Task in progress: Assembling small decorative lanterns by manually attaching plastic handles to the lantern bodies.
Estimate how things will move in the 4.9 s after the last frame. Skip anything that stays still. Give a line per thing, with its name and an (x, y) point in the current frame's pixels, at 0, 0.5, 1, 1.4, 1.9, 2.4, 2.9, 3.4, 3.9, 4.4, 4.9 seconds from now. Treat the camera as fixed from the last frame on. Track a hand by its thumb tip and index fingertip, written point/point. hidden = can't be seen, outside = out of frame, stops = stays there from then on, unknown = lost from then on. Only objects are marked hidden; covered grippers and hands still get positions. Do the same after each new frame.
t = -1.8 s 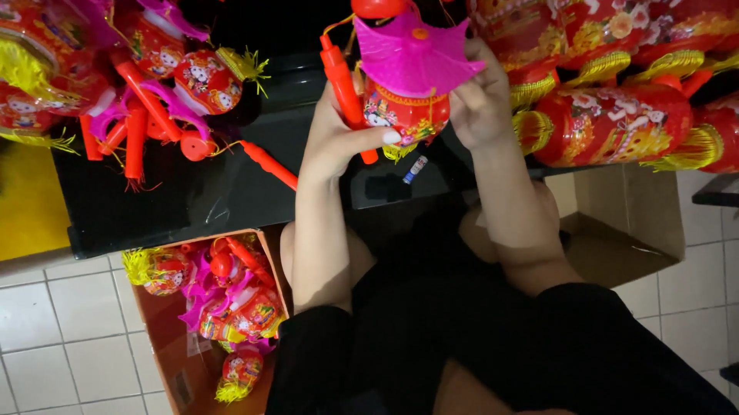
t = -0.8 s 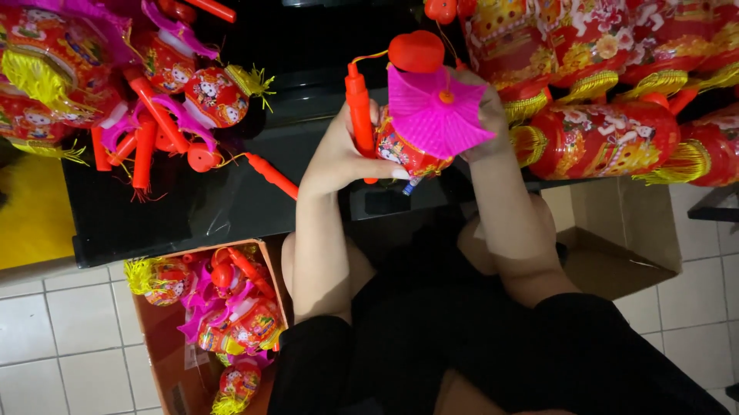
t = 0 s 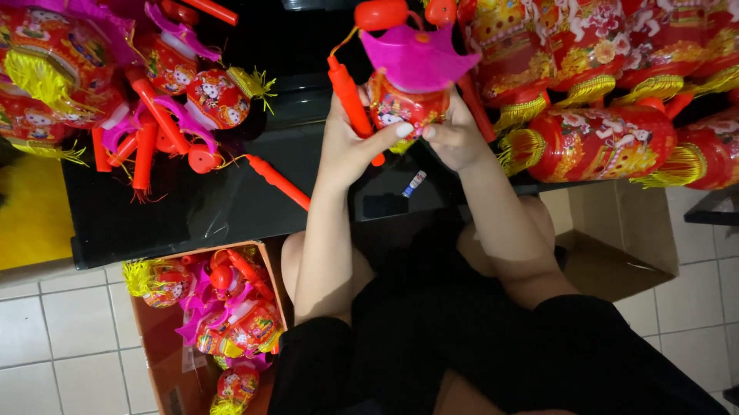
small red lantern with magenta roof: (410, 90) (414, 79) (438, 77) (446, 69) (421, 74) (400, 72) (361, 65) (329, 95) (423, 134) (454, 151) (470, 155)
red plastic lantern handle: (353, 110) (358, 99) (338, 106) (359, 104) (373, 108) (344, 105) (354, 106) (381, 102) (469, 101) (573, 34) (571, 28)
left hand: (407, 127)/(373, 106) (425, 134)/(375, 92) (350, 91)/(352, 100) (382, 96)/(377, 114) (442, 125)/(374, 79) (399, 111)/(355, 105) (392, 103)/(372, 109) (392, 103)/(393, 82) (323, 143)/(313, 90) (406, 167)/(436, 95) (446, 228)/(470, 165)
right hand: (420, 130)/(413, 80) (393, 138)/(412, 69) (409, 128)/(428, 76) (413, 117)/(423, 88) (419, 105)/(476, 69) (402, 136)/(450, 72) (412, 114)/(398, 112) (405, 127)/(393, 103) (464, 120)/(461, 95) (537, 88)/(545, 60) (545, 69)/(544, 42)

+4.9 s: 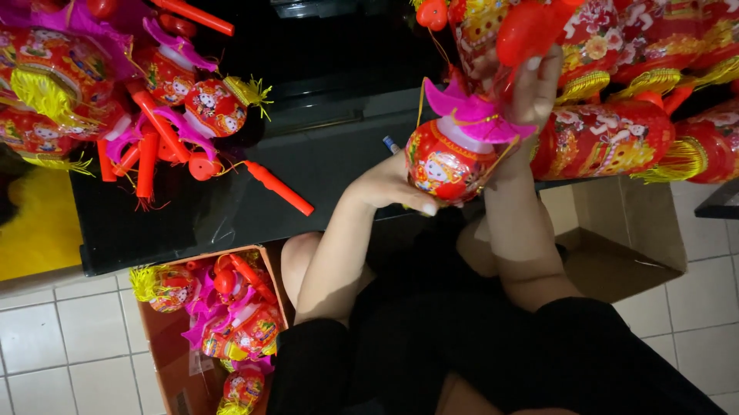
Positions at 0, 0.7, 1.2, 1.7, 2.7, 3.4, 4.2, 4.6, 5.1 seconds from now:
small red lantern with magenta roof: (453, 150) (309, 72) (302, 104) (284, 71) stops
red plastic lantern handle: (554, 21) (445, 68) (405, 106) (404, 96) (400, 122) (391, 107) (385, 101) stops
left hand: (437, 225)/(460, 161) (347, 112)/(313, 86) (333, 134)/(285, 132) (352, 113)/(336, 108) (395, 104)/(399, 89) (362, 95)/(366, 78) (355, 93)/(360, 76) stops
right hand: (530, 63)/(529, 36) (454, 86)/(443, 75) (410, 110)/(401, 106) (402, 112)/(403, 96) (404, 112)/(398, 139) (404, 121)/(403, 116) (433, 99)/(431, 139) (420, 106)/(420, 113) (426, 100)/(407, 102)

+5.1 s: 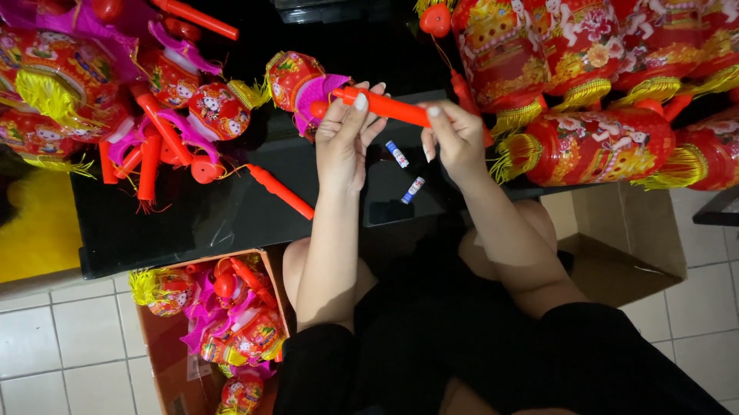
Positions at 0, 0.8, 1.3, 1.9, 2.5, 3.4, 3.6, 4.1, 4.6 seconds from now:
red plastic lantern handle: (390, 108) (399, 109) (416, 104) (374, 100) (352, 107) (406, 116) (402, 115) (410, 123) (383, 103)
blue and white battery: (396, 153) (396, 153) (396, 153) (396, 153) (395, 144) (435, 92) (442, 100) (447, 93) hidden
left hand: (362, 101)/(366, 84) (366, 97)/(367, 83) (357, 93)/(364, 89) (367, 102)/(350, 108) (344, 99)/(326, 106) (410, 117)/(388, 133) (414, 121)/(382, 132) (422, 130)/(383, 139) (391, 109)/(370, 120)
right hand: (432, 110)/(412, 112) (415, 120)/(419, 102) (425, 116)/(432, 98) (402, 126)/(392, 101) (393, 148)/(391, 127) (439, 95)/(437, 86) (437, 100)/(437, 91) (451, 90)/(465, 81) (420, 110)/(415, 82)

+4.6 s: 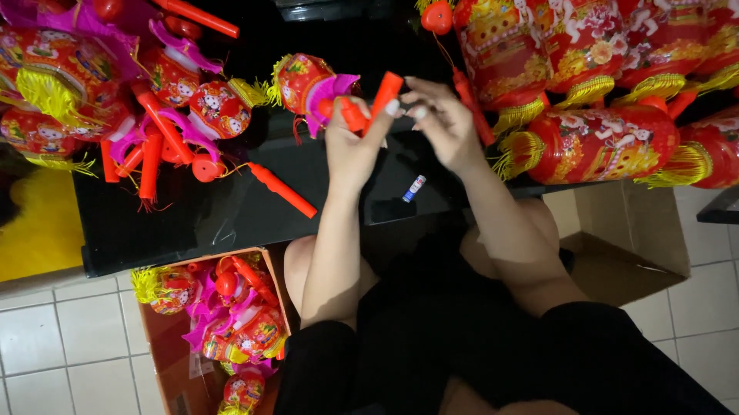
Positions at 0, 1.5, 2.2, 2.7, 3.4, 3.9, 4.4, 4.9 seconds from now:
red plastic lantern handle: (382, 101) (343, 114) (387, 111) (413, 122) (414, 121) (418, 124) (412, 118) (407, 124)
blue and white battery: (413, 188) (396, 170) (434, 92) (442, 95) (453, 97) (441, 107) (433, 82) (394, 96)
left hand: (390, 107)/(369, 118) (335, 99)/(338, 112) (389, 107)/(368, 125) (421, 125)/(389, 133) (423, 125)/(390, 135) (426, 125)/(393, 137) (383, 106)/(395, 113) (374, 93)/(387, 83)
right hand: (419, 108)/(414, 80) (395, 179)/(389, 167) (435, 95)/(436, 80) (445, 94)/(450, 83) (453, 91)/(475, 93) (449, 100)/(443, 106) (422, 110)/(410, 100) (406, 120)/(400, 106)

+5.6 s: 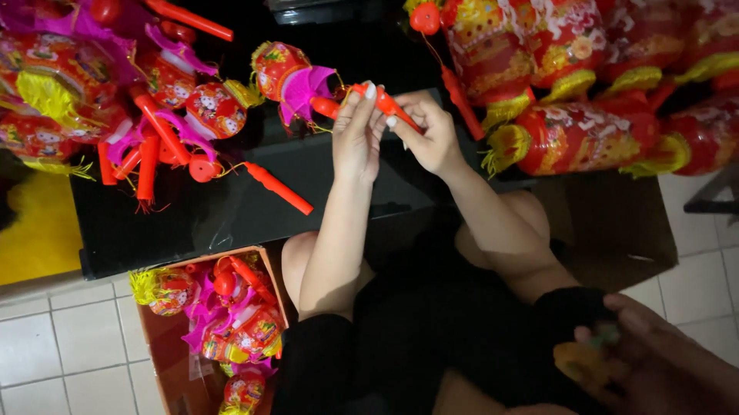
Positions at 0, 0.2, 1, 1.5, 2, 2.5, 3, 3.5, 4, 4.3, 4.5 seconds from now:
left hand: (373, 90)/(372, 88) (377, 92)/(373, 85) (381, 95)/(374, 86) (387, 95)/(380, 92) (388, 94)/(374, 97) (383, 92)/(371, 84) (381, 91)/(367, 83) (378, 91)/(375, 76) (381, 91)/(376, 76) (388, 93)/(381, 80) (392, 94)/(382, 80)
right hand: (391, 120)/(393, 102) (392, 120)/(393, 106) (392, 119)/(392, 114) (394, 117)/(398, 113) (394, 115)/(402, 111) (392, 119)/(397, 110) (393, 121)/(397, 107) (403, 107)/(398, 96) (392, 123)/(396, 101) stops

